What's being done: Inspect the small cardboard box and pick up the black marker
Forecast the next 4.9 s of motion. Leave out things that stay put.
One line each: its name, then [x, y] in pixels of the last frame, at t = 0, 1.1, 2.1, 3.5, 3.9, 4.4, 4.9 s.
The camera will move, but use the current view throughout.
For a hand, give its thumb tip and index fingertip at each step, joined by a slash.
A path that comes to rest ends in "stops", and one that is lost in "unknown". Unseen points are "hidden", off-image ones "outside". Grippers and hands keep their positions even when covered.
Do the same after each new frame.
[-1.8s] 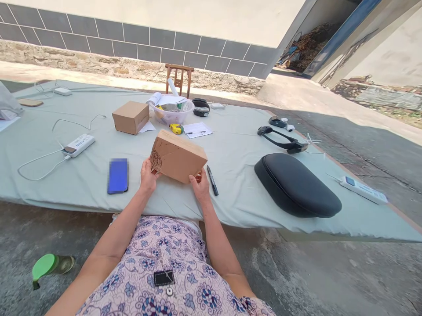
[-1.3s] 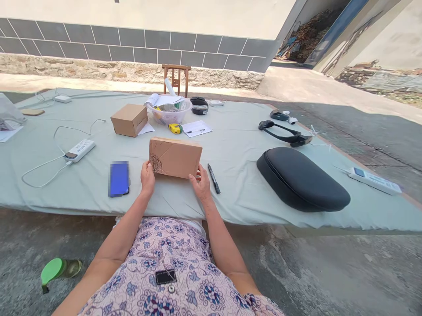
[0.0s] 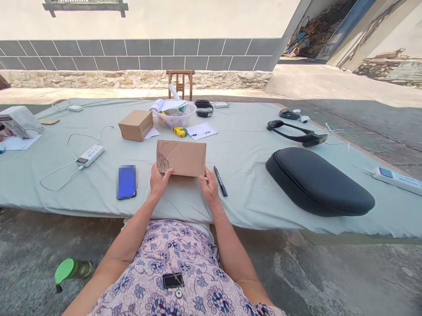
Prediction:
small cardboard box with black print: [181, 159] [188, 166] [187, 167] [183, 168] [181, 165] [184, 158] [183, 154]
left hand: [171, 169]/[161, 162] [173, 174]/[162, 156] [165, 164]/[163, 157] [161, 168]/[162, 169] [161, 168]/[158, 162] [187, 172]/[189, 159] [186, 170]/[188, 158]
right hand: [201, 176]/[202, 165] [207, 170]/[211, 164] [216, 175]/[212, 167] [198, 177]/[200, 178] [200, 180]/[201, 180] [193, 187]/[192, 183] [190, 171]/[191, 154]

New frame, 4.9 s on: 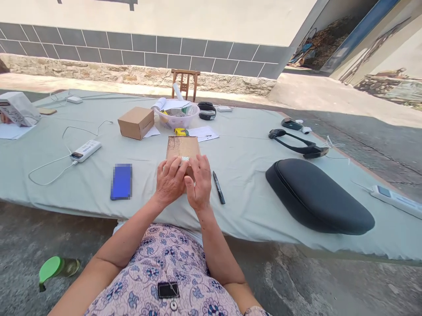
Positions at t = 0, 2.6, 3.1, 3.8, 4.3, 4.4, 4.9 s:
small cardboard box with black print: [183, 156] [186, 166] [186, 166] [185, 166] [185, 169] [185, 171] [184, 175]
left hand: [185, 173]/[187, 161] [186, 184]/[164, 157] [176, 176]/[158, 157] [178, 177]/[159, 160] [162, 171]/[159, 168] [159, 169]/[158, 169] [157, 173]/[157, 159]
right hand: [189, 176]/[192, 158] [201, 181]/[216, 173] [198, 181]/[211, 177] [202, 181]/[213, 172] [210, 182]/[211, 177] [210, 181]/[211, 177] [209, 170]/[208, 183]

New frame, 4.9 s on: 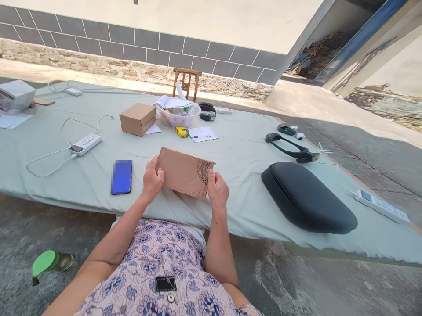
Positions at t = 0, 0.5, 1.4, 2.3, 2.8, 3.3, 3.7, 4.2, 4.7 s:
small cardboard box with black print: [185, 173] [190, 164] [179, 166] [179, 166] [179, 165] [179, 164] stops
black marker: [215, 189] [215, 189] [215, 189] [215, 189] [215, 189] [216, 184] [216, 182] [228, 183] [203, 188]
left hand: [159, 170]/[159, 156] [168, 178]/[164, 160] [172, 169]/[165, 158] [172, 170]/[166, 157] [172, 172]/[166, 158] [172, 172]/[166, 158] [172, 171]/[165, 157] stops
right hand: [210, 169]/[208, 182] [209, 167]/[217, 158] [195, 174]/[201, 164] [192, 170]/[201, 163] [192, 173]/[201, 163] [212, 172]/[212, 167] [215, 181]/[211, 179] [222, 178]/[225, 174] [195, 183]/[192, 180]

